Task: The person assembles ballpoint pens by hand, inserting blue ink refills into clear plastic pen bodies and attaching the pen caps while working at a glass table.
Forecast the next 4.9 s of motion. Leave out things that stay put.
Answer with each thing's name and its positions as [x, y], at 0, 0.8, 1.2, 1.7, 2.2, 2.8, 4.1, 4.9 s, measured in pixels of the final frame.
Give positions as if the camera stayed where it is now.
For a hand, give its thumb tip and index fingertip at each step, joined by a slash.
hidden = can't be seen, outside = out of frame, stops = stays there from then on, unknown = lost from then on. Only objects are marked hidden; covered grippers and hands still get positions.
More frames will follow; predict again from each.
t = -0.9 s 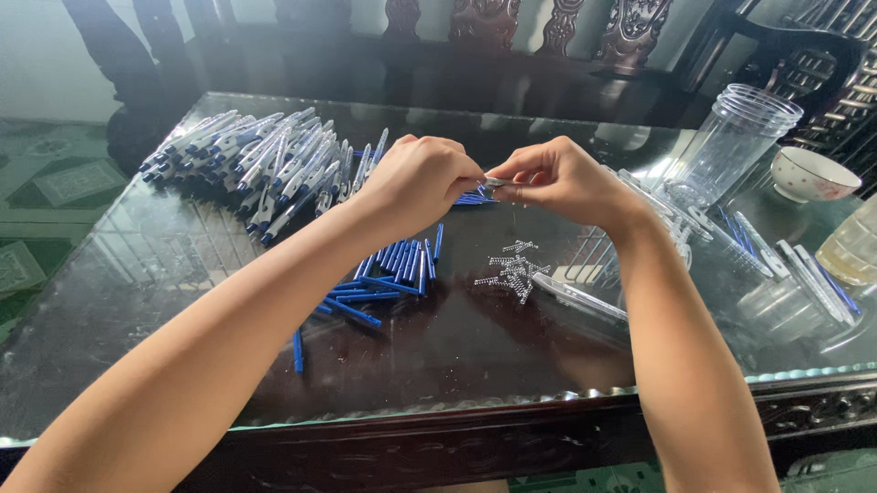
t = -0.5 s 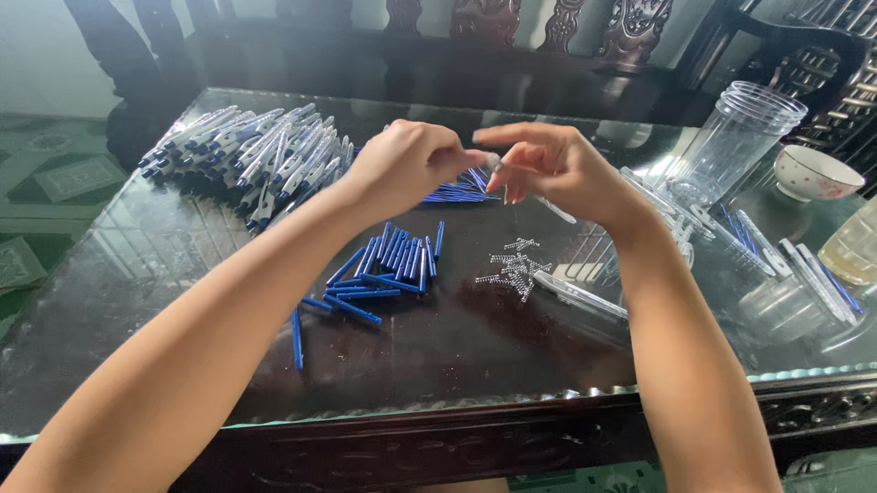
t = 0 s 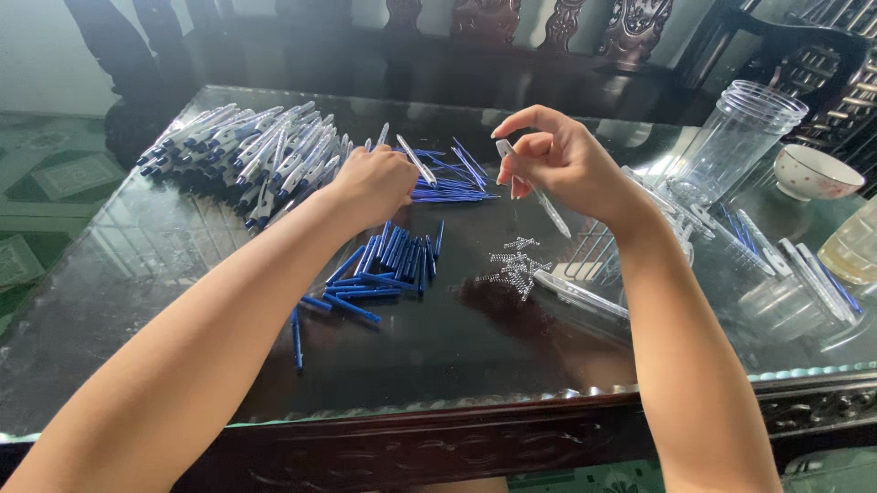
clear plastic pen body: [534, 189] [537, 190] [531, 190] [536, 183] [546, 177] [544, 173] [542, 174] [515, 167]
short blue plastic pen tube: [440, 237] [440, 237] [440, 237] [440, 237] hidden hidden hidden [469, 170]
left hand: [405, 202]/[402, 193] [409, 179]/[405, 177] [400, 163]/[406, 169] [466, 228]/[437, 180] [468, 236]/[457, 215] [442, 186]/[437, 183] [453, 187]/[449, 196] [454, 170]/[446, 180]
right hand: [503, 165]/[493, 136] [505, 202]/[489, 191] [504, 201]/[489, 189] [514, 192]/[499, 182] [526, 186]/[511, 173] [523, 185]/[508, 172] [522, 187]/[506, 174] [486, 181]/[488, 168]

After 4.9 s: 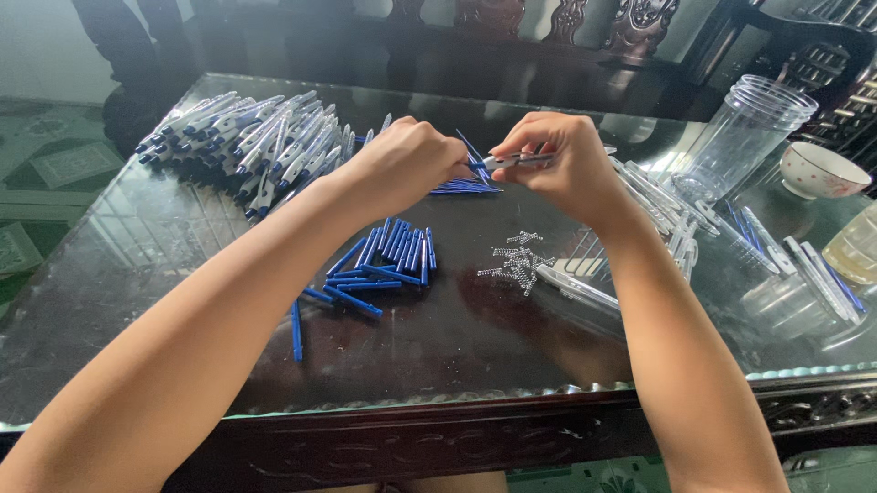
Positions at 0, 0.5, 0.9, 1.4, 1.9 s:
clear plastic pen body: [521, 160] [519, 156] [525, 145] [360, 89] hidden
left hand: [457, 163]/[450, 174] [476, 163]/[456, 176] [477, 147]/[474, 172] [327, 100]/[341, 112] [367, 171]/[355, 137]
right hand: [490, 174]/[493, 162] [485, 169]/[490, 157] [490, 155]/[497, 146] [533, 212]/[548, 194] [562, 280]/[565, 272]

